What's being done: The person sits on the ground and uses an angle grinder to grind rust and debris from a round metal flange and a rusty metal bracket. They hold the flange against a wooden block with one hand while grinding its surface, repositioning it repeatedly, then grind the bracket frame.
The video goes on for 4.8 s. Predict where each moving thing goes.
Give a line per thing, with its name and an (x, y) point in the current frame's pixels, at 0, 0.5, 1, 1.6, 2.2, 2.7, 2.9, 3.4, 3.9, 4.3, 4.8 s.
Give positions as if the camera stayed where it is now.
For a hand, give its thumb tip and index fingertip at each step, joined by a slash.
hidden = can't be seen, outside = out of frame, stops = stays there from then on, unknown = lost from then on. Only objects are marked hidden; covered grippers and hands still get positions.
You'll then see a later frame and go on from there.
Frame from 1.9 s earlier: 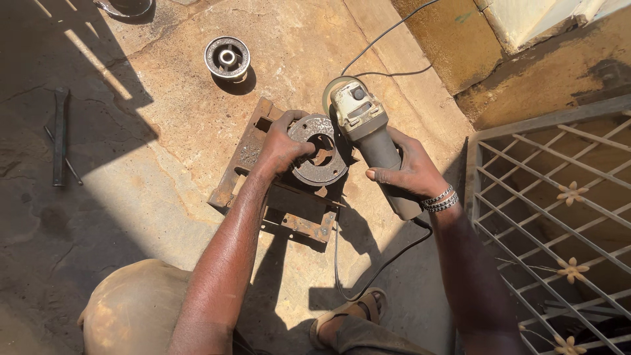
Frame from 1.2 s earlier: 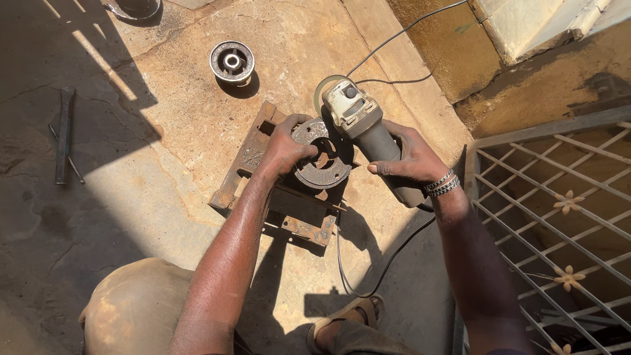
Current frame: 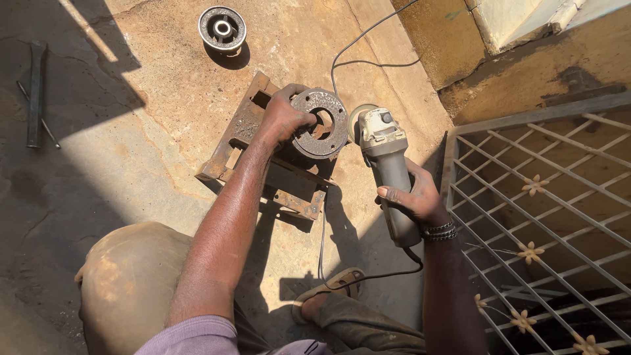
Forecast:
grey corded angle grinder: (390, 173) (383, 163) (380, 190) (372, 186) (388, 245) (474, 268) (483, 275) (467, 276) (438, 269) (358, 231) (356, 233)
rusty round flanged metal housing: (315, 125) (317, 125) (317, 125) (317, 126) (315, 129) (318, 130) (308, 132) (302, 128) (309, 135) (305, 138) (305, 138)
left hand: (313, 122)/(305, 93) (316, 121)/(308, 93) (316, 122)/(308, 94) (312, 124)/(306, 93) (311, 123)/(302, 95) (313, 122)/(299, 94) (306, 116)/(293, 95) (307, 115)/(268, 96) (307, 140)/(269, 120) (382, 257)/(355, 231) (364, 290)/(343, 229)
right hand: (381, 191)/(380, 163) (367, 177)/(373, 152) (367, 207)/(375, 175) (356, 199)/(364, 179) (379, 265)/(378, 237) (474, 286)/(457, 249) (485, 299)/(466, 256) (462, 296)/(445, 265) (436, 283)/(422, 257) (352, 233)/(348, 220) (353, 235)/(348, 221)

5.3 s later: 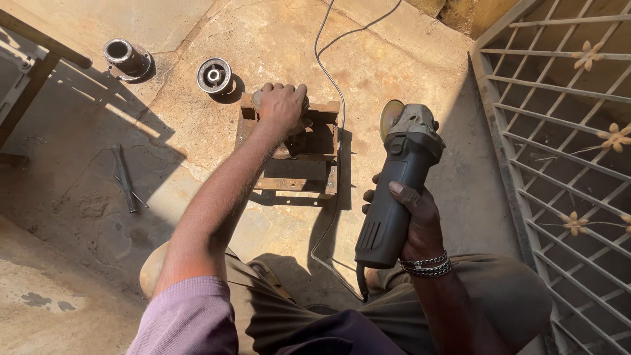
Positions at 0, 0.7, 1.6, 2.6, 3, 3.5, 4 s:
grey corded angle grinder: (402, 179) (427, 191) (391, 178) (358, 163) (322, 146) (299, 143) (300, 141)
rusty round flanged metal housing: (286, 120) (309, 128) (308, 129) (302, 127) stops
left hand: (307, 126)/(294, 95) (300, 104)/(277, 90) (288, 102)/(276, 103) (362, 196)/(353, 165) (328, 198)/(316, 138) (308, 183)/(298, 139) (302, 176)/(303, 135)
right hand: (395, 185)/(384, 173) (418, 201)/(410, 182) (379, 194)/(380, 174) (349, 169)/(353, 156) (316, 152)/(330, 131) (292, 144)/(310, 126) (294, 140)/(312, 128)

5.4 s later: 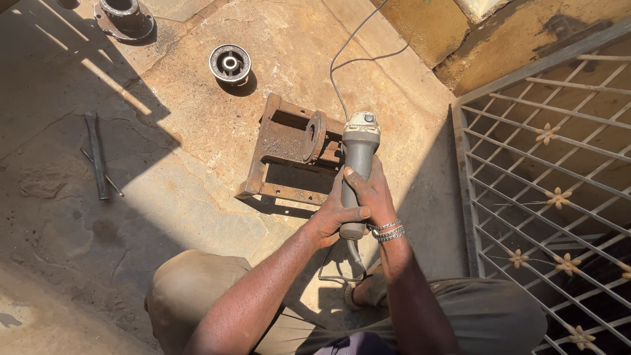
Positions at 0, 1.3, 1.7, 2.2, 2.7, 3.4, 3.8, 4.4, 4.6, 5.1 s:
grey corded angle grinder: (357, 170) (351, 161) (364, 156) (363, 153) (364, 161) (355, 163) (353, 149) (372, 164) (362, 161) (413, 189)
left hand: (369, 212)/(350, 167) (340, 160)/(350, 172) (349, 146)/(371, 161) (347, 141)/(369, 157) (350, 154)/(368, 165) (351, 161)/(348, 166) (347, 142)/(352, 151) (362, 158)/(376, 170) (353, 158)/(365, 168) (376, 166)/(363, 157)
right hand: (348, 171)/(361, 157) (341, 161)/(373, 144) (356, 154)/(378, 143) (354, 146)/(378, 139) (355, 158)/(380, 145) (348, 159)/(359, 141) (345, 142)/(353, 124) (365, 160)/(389, 145) (353, 159)/(383, 140) (413, 199)/(401, 186)

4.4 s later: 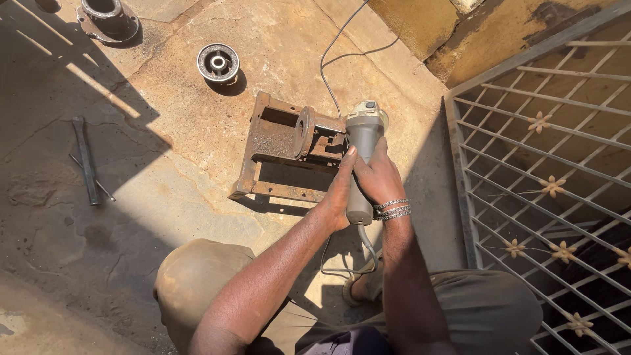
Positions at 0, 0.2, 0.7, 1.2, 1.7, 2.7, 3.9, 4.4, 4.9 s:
grey corded angle grinder: (362, 158) (351, 156) (403, 182) (419, 188) (409, 193) (337, 177) (357, 176) (359, 169) (353, 161)
rusty round flanged metal housing: (320, 136) (320, 136) (320, 136) (342, 138) (336, 143) (322, 141) stops
left hand: (351, 153)/(366, 164) (342, 153)/(356, 163) (365, 159)/(353, 151) (327, 124)/(305, 99) (316, 105)/(302, 107) (350, 197)/(343, 193) (362, 193)/(356, 182) (364, 170)/(356, 163) (356, 160)/(352, 160)
right hand: (354, 154)/(379, 138) (342, 154)/(372, 133) (403, 192)/(392, 179) (420, 199)/(409, 183) (405, 204)/(398, 185) (325, 197)/(353, 160) (339, 187)/(370, 157) (344, 174)/(364, 153) (338, 165)/(371, 143)

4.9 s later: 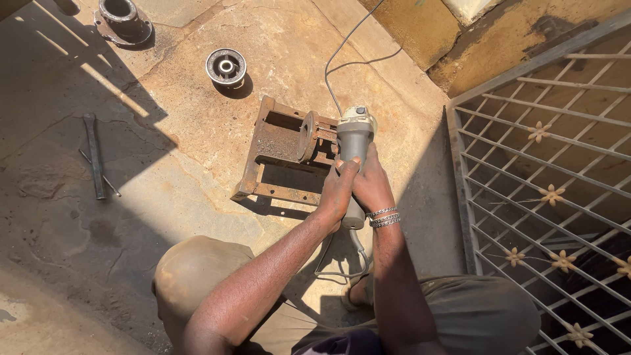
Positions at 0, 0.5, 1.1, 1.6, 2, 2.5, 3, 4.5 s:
grey corded angle grinder: (353, 162) (347, 161) (343, 175) (344, 176) (420, 179) (419, 181) (405, 187) (346, 179)
rusty round flanged metal housing: (320, 140) (320, 140) (320, 140) (320, 140) (348, 141) (354, 145) (345, 145) (321, 139)
left hand: (356, 160)/(352, 162) (353, 166)/(336, 156) (355, 187)/(332, 169) (356, 195)/(339, 177) (316, 135)/(298, 122) (325, 114)/(311, 100) (319, 109)/(304, 103) (352, 203)/(342, 184)
right hand: (338, 165)/(371, 145) (332, 169)/(358, 138) (331, 186)/(350, 154) (327, 192)/(352, 159) (419, 192)/(412, 171) (420, 191)/(409, 174) (402, 200)/(397, 180) (329, 194)/(359, 163)

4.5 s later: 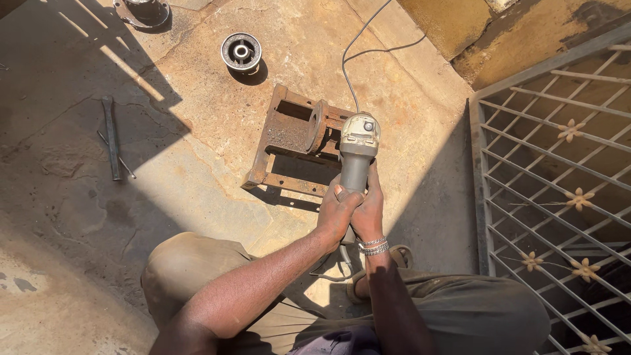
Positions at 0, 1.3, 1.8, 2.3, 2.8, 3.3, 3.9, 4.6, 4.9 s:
grey corded angle grinder: (355, 172) (355, 176) (374, 155) (359, 156) (349, 156) (343, 148) (345, 147) (420, 182) (433, 189)
rusty round flanged metal housing: (327, 130) (327, 130) (327, 130) (327, 130) (327, 130) (327, 130) (327, 130) (349, 134) (356, 137)
left hand: (359, 197)/(350, 177) (357, 201)/(360, 197) (382, 167)/(378, 162) (364, 169)/(364, 163) (355, 170)/(354, 164) (348, 164)/(350, 163) (350, 161)/(353, 161) (331, 129)/(312, 108) (339, 114)/(324, 91)
right hand: (336, 187)/(369, 156) (334, 195)/(381, 160) (355, 161)/(391, 131) (340, 161)/(383, 135) (333, 165)/(373, 132) (330, 161)/(368, 124) (329, 160)/(372, 121) (415, 182)/(420, 165) (428, 186)/(435, 169)

